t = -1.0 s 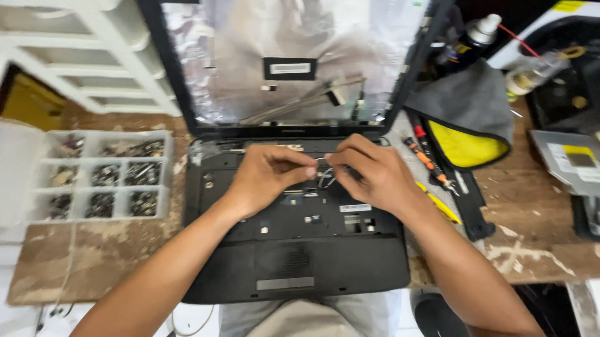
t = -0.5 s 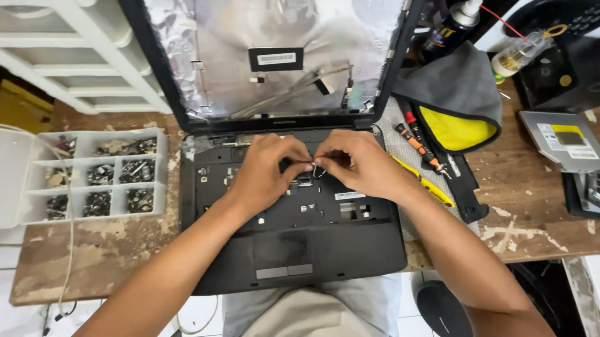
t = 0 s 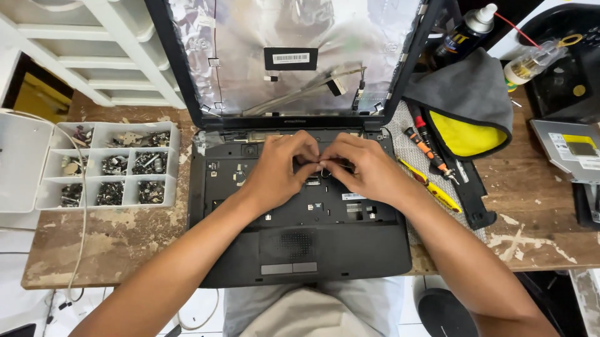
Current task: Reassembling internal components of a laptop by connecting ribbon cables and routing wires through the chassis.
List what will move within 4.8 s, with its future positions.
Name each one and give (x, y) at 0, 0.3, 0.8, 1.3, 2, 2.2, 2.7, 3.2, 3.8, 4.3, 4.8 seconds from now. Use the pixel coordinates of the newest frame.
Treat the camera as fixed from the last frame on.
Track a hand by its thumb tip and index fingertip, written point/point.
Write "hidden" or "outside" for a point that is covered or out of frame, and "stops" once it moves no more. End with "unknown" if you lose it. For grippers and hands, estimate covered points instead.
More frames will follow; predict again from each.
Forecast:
black laptop chassis: (294, 154) (294, 154) (294, 154) (294, 154) (294, 154) (294, 154) (294, 154) (294, 154) (298, 164) (301, 192) (304, 235)
thin black and white antenna wires: (322, 169) (324, 169) (330, 172) (329, 173) (326, 171) (327, 174) (327, 173) (327, 170) (317, 176) (333, 195) (347, 226)
left hand: (318, 168)/(320, 156) (318, 167)/(323, 154) (322, 174)/(330, 161) (320, 177)/(331, 161) (313, 167)/(320, 162) (318, 174)/(322, 172) (316, 174)/(315, 174) (288, 214)/(292, 168) (211, 293)/(208, 246) (209, 336)/(191, 295) outside/(163, 313)
right hand: (328, 161)/(323, 161) (329, 162)/(322, 162) (337, 171)/(334, 170) (337, 175)/(339, 175) (336, 170)/(334, 172) (336, 172)/(333, 175) (335, 175)/(334, 178) (339, 167)/(330, 172) (318, 178)/(315, 173) (331, 195)/(325, 182) (339, 223)/(324, 212)

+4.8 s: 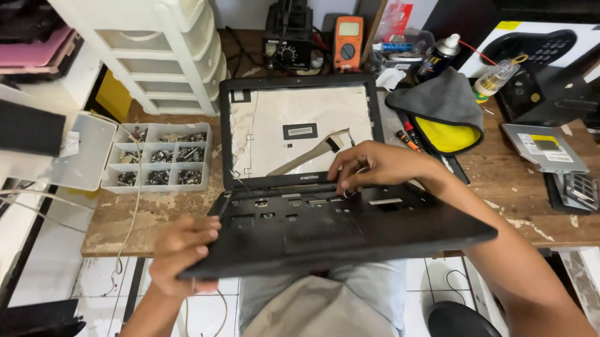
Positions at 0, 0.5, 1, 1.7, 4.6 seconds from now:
black laptop chassis: (314, 194) (320, 150) (312, 132) (312, 115) (304, 118)
thin black and white antenna wires: (348, 191) (344, 172) (340, 159) (342, 146) (371, 157)
left hand: (217, 288)/(206, 248) (183, 148)/(189, 127) (184, 93)/(192, 82) (203, 49)/(216, 51) (354, 206)/(360, 203)
right hand: (342, 187)/(330, 182) (360, 127)/(344, 127) (414, 83)/(410, 84) (345, 157)/(342, 143) unknown

